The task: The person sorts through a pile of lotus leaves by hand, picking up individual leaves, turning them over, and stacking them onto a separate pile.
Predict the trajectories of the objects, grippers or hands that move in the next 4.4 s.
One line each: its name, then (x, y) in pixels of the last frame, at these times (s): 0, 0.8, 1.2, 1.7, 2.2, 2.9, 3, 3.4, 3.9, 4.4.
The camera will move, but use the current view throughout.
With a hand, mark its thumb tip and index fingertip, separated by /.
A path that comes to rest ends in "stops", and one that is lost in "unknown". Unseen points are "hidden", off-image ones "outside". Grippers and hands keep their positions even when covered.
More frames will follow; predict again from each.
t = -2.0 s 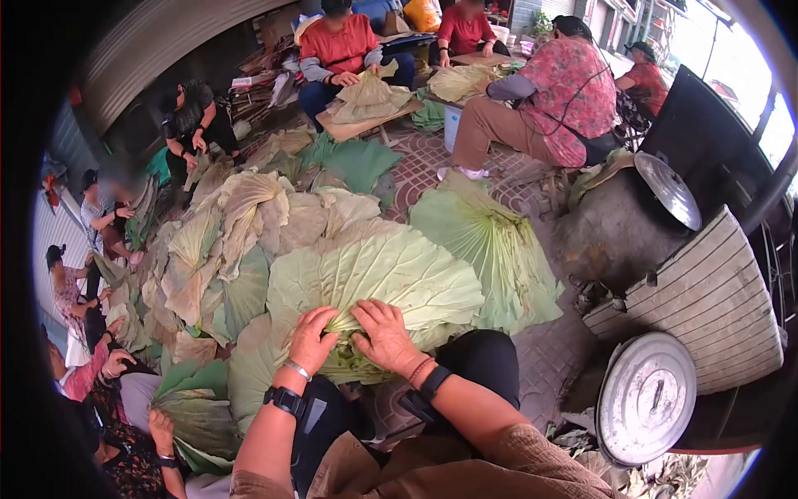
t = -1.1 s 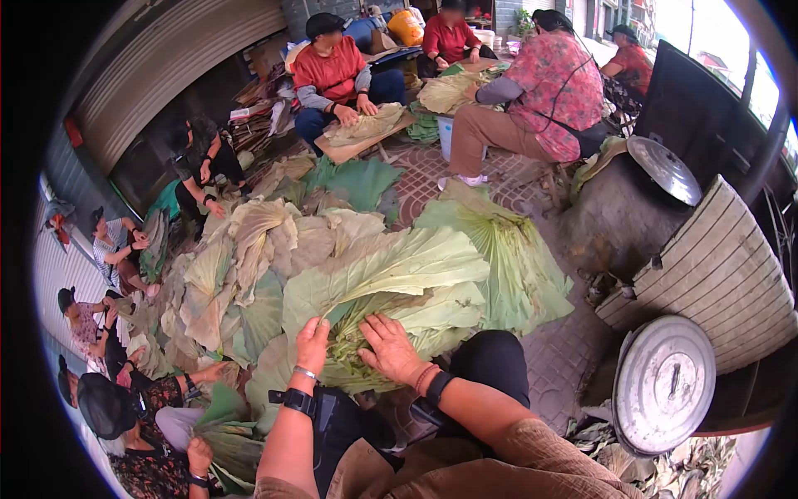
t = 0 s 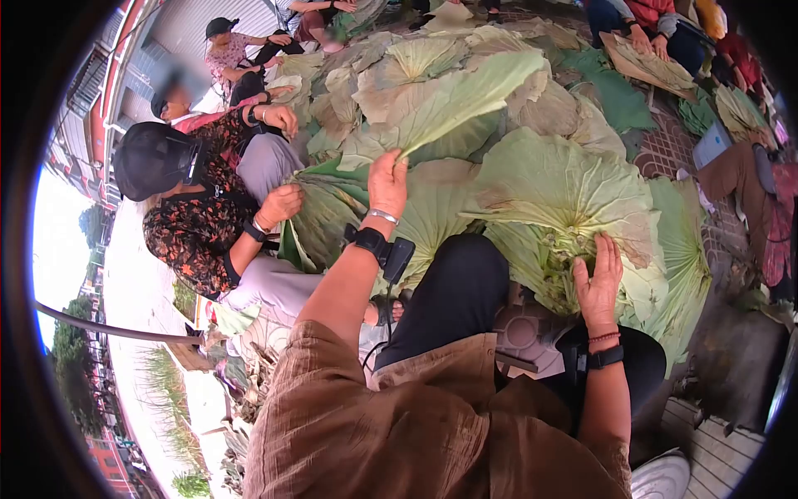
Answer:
pale green lotus leaf: (455, 102) (410, 208) (417, 204) (429, 215) (429, 215) (429, 215) (429, 215) (429, 215) hidden hidden
green lotus leaf with brown patch: (564, 193) (564, 193) (564, 193) (576, 188) (577, 189) (534, 136) (520, 131) (411, 131) (418, 208) (422, 213)
left hand: (404, 163)/(399, 152) (427, 255)/(432, 247) (426, 239)/(424, 230) (574, 232)/(580, 212) (573, 233)/(576, 219) (469, 110)/(478, 107) (452, 106)/(461, 104) (371, 143)/(370, 140) (428, 248)/(427, 244) (432, 256)/(437, 251)

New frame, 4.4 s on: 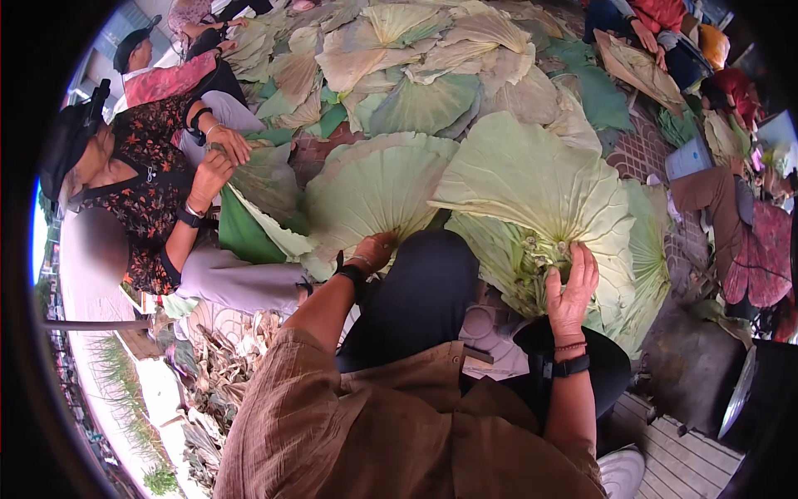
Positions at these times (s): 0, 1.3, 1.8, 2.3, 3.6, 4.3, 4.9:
green lotus leaf with brown patch: (380, 193) (444, 214) (444, 214) (444, 214) hidden hidden hidden
large pale green lotus leaf: (542, 193) (571, 205) (572, 209) (578, 207) (377, 185) (378, 196) (408, 189)
left hand: (391, 245)/(396, 238) (562, 251)/(572, 235) (568, 242)/(572, 230) (568, 239)/(574, 223) (391, 230)/(384, 225) (401, 244)/(406, 230) (506, 238)/(524, 207)
right hand: (554, 270)/(577, 244) (569, 283)/(589, 260) (569, 282)/(586, 258) (565, 285)/(583, 256) (566, 279)/(572, 246) (567, 275)/(572, 244) (567, 279)/(577, 249)

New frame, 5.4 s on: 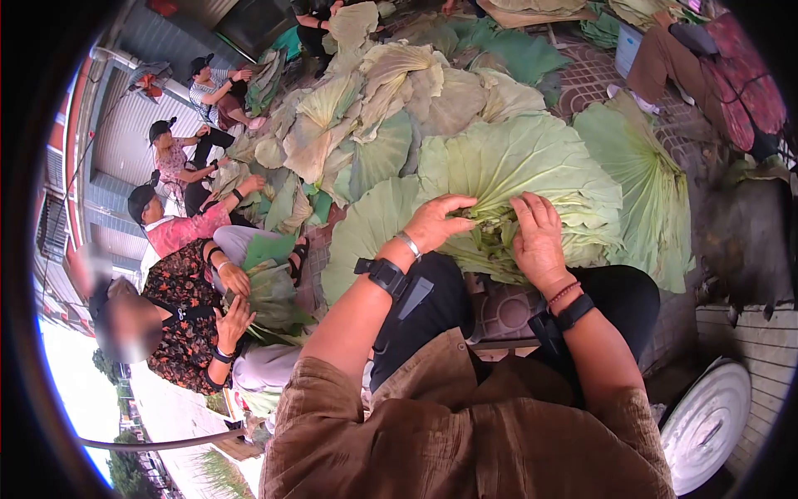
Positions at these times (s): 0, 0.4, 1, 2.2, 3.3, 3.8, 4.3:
pale green lotus leaf: (517, 165) (520, 163) (521, 163) (520, 161) (499, 151) (348, 127) (368, 220)
left hand: (470, 225)/(475, 201) (472, 224)/(475, 202) (474, 221)/(470, 203) (484, 220)/(474, 202) (470, 198)/(463, 188) (293, 179)/(293, 172) (369, 268)/(371, 265)

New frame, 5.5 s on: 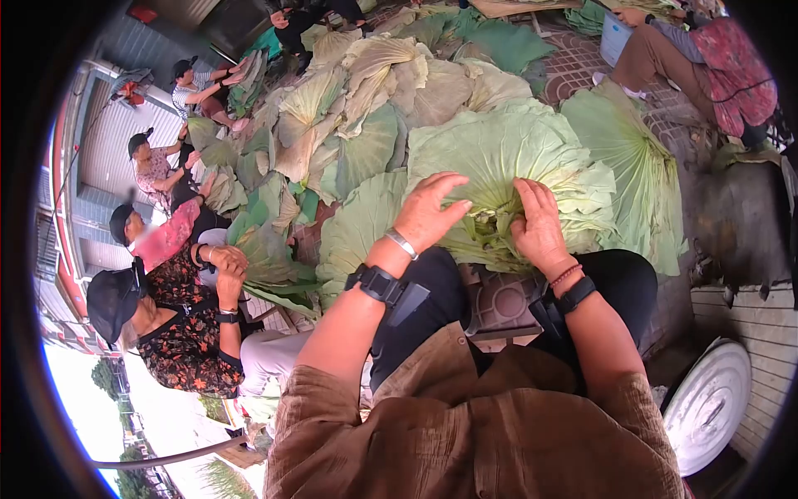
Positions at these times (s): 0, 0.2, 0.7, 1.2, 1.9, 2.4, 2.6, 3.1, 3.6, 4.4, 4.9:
pale green lotus leaf: (505, 152) (508, 152) (494, 144) (407, 138) (349, 233) (348, 224) (348, 224) (348, 224) (348, 224) hidden hidden
pale green lotus leaf: hidden hidden (510, 167) (510, 167) (510, 167) (510, 167) (510, 167) (506, 156) (463, 137) (367, 221) (350, 209)
left hand: (465, 206)/(465, 180) (504, 222)/(504, 190) (471, 166)/(468, 178) (344, 161)/(349, 162) (370, 261)/(370, 254) (366, 258)/(366, 247) (377, 216)/(376, 200) (471, 217)/(475, 193) (395, 160)/(399, 159) (381, 265)/(379, 253) (335, 256)/(332, 245)
right hand: (523, 219)/(518, 180) (525, 220)/(522, 180) (519, 223)/(509, 186) (521, 227)/(503, 194) (523, 225)/(497, 192) stops

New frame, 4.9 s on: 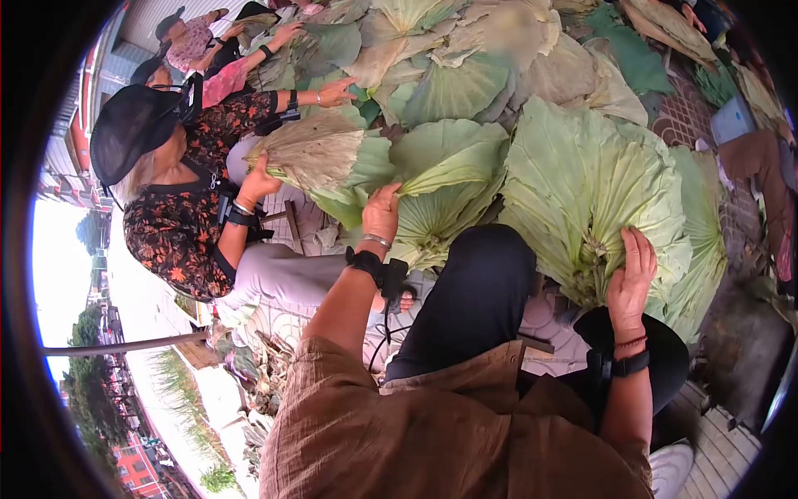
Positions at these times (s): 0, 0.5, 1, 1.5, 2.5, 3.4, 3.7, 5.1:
pale green lotus leaf: (446, 156) (496, 191) (496, 191) (496, 191) (496, 191) hidden hidden hidden
creased green lotus leaf: (592, 181) (592, 181) (600, 171) (591, 167) (493, 103) (437, 173) (433, 174) (427, 174)
left hand: (395, 196)/(397, 181) (415, 221)/(420, 203) (593, 254)/(613, 227) (600, 223)/(604, 213) (440, 119)/(450, 116) (433, 223)/(435, 214) (419, 207)/(419, 201) (432, 221)/(428, 217)
right hand: (626, 272)/(626, 230) (624, 270)/(628, 231) (623, 274)/(633, 236) (626, 269)/(643, 232) (622, 267)/(627, 230) (620, 259)/(622, 219) stops

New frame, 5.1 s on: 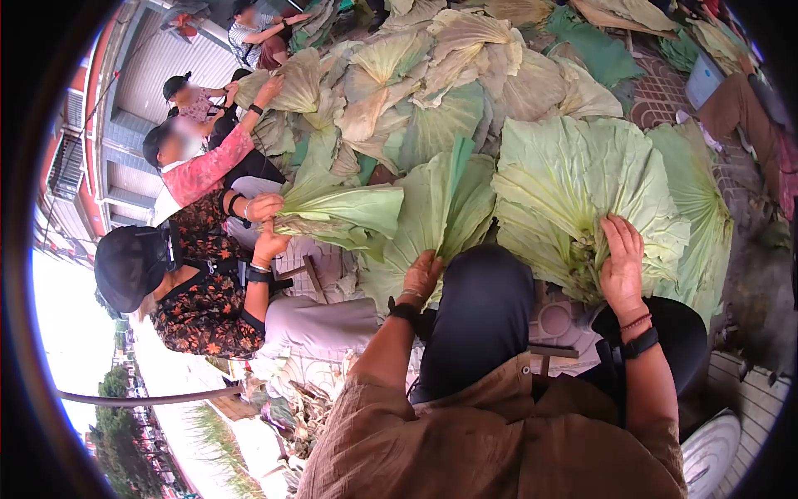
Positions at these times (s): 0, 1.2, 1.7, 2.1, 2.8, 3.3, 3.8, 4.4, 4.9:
creased green lotus leaf: (424, 212) (432, 235) (424, 228) (465, 219) (465, 219) (465, 219) (465, 219) hidden hidden
creased green lotus leaf: (589, 181) (589, 181) (589, 181) (589, 181) (600, 171) (588, 154) (441, 101) (440, 215) (441, 213)
left hand: (435, 257)/(431, 254) (457, 269)/(451, 258) (451, 266)/(443, 257) (469, 215)/(462, 197) (590, 263)/(614, 235) (583, 170)/(579, 178) (409, 139)/(403, 120) (440, 272)/(442, 261) (434, 259)/(443, 249)
right hand: (615, 259)/(605, 219) (616, 264)/(604, 223) (616, 262)/(605, 223) (612, 260)/(612, 223) (628, 257)/(634, 221) (635, 257)/(651, 224) (628, 256)/(637, 227) (624, 256)/(629, 225) (622, 248)/(625, 219)

